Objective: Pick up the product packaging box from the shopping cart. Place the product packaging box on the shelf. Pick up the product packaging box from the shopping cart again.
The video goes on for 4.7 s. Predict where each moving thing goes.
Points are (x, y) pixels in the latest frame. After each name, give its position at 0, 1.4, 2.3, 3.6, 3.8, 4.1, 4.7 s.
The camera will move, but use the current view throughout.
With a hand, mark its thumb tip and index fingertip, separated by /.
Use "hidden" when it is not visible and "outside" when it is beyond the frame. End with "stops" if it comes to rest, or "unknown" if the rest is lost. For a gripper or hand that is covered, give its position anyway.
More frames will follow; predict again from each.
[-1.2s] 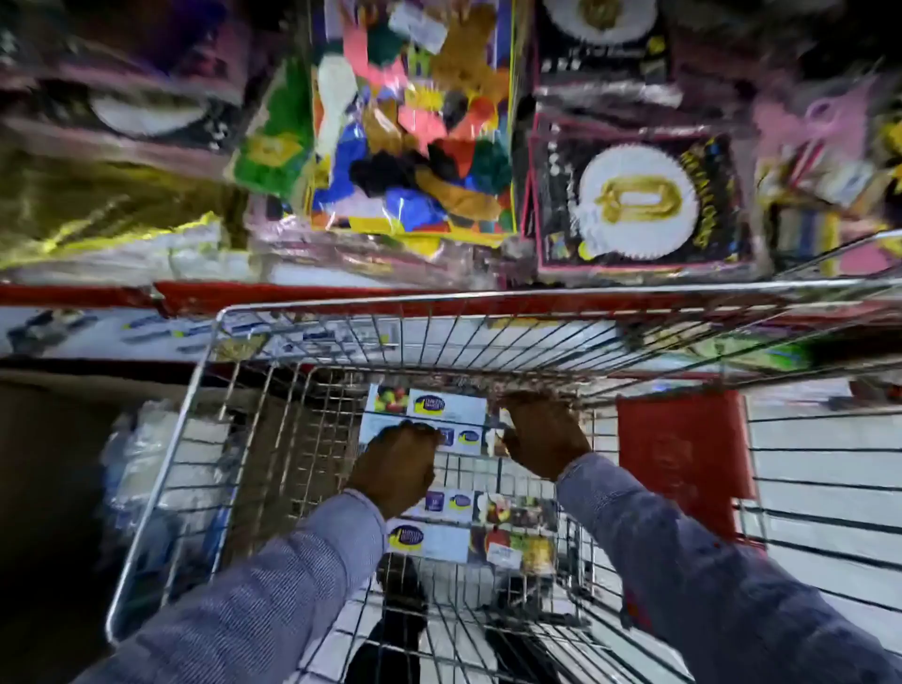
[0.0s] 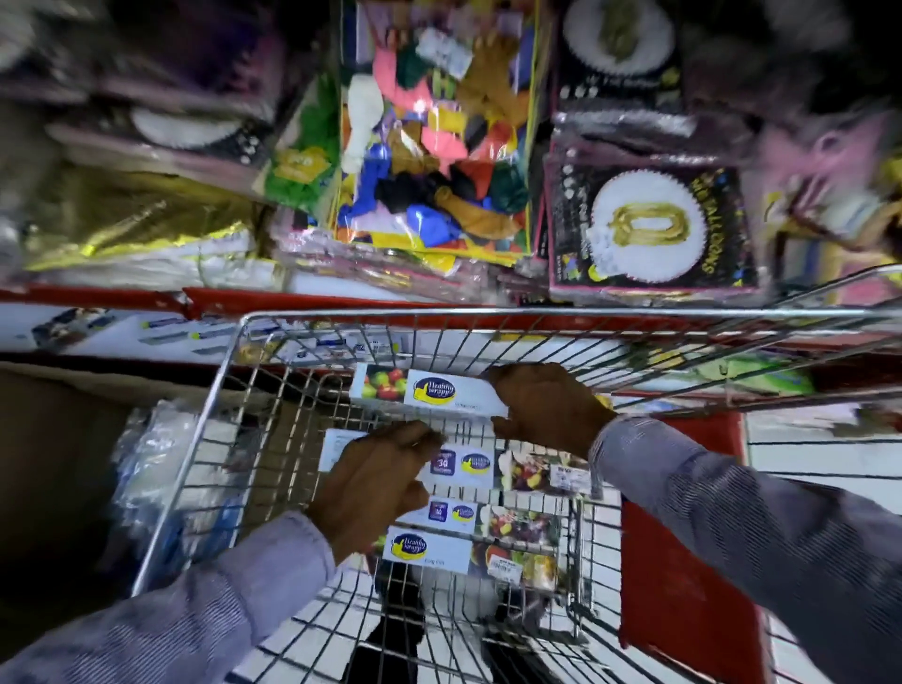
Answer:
light blue cling wrap box: (458, 395) outside outside outside stops
light blue cling wrap box: (459, 465) outside outside outside stops
light blue cling wrap box: (465, 516) (465, 516) (465, 516) (465, 516) (465, 516) (465, 516) (440, 507)
light blue cling wrap box: (459, 556) (459, 556) (459, 556) (459, 556) (459, 556) (459, 556) (435, 558)
right hand: (491, 419)/(485, 362) outside unknown

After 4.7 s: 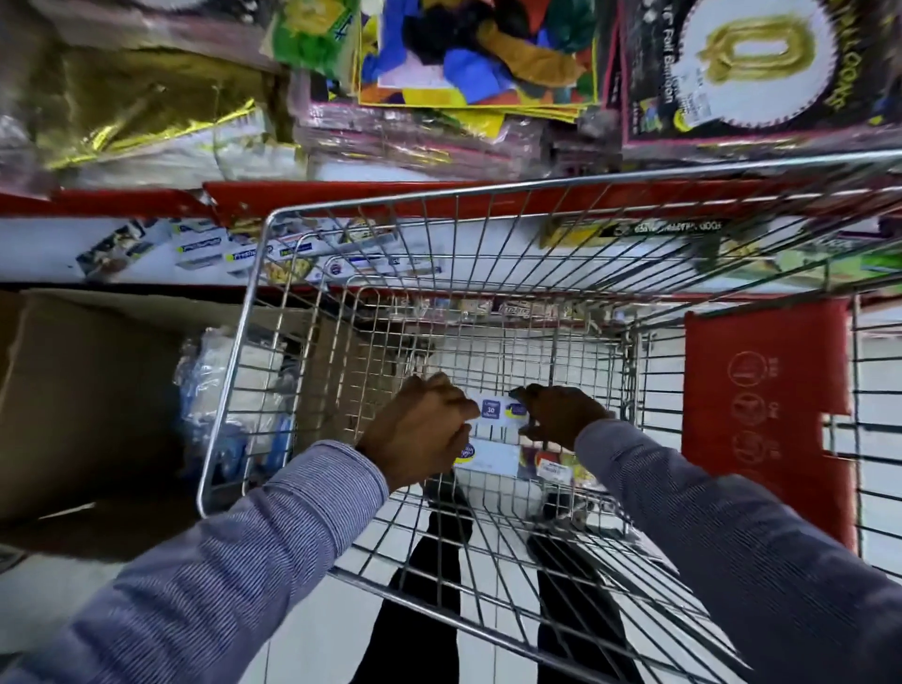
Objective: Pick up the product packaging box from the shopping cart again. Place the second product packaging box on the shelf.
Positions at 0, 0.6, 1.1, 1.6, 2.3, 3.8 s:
light blue cling wrap box: (488, 413) (547, 306) hidden hidden hidden hidden
light blue cling wrap box: (486, 458) (501, 447) (645, 230) hidden hidden hidden
left hand: (464, 433)/(464, 425) (485, 449)/(501, 412) (562, 285)/(593, 157) unknown
right hand: (522, 429)/(517, 387) (562, 346)/(569, 287) unknown

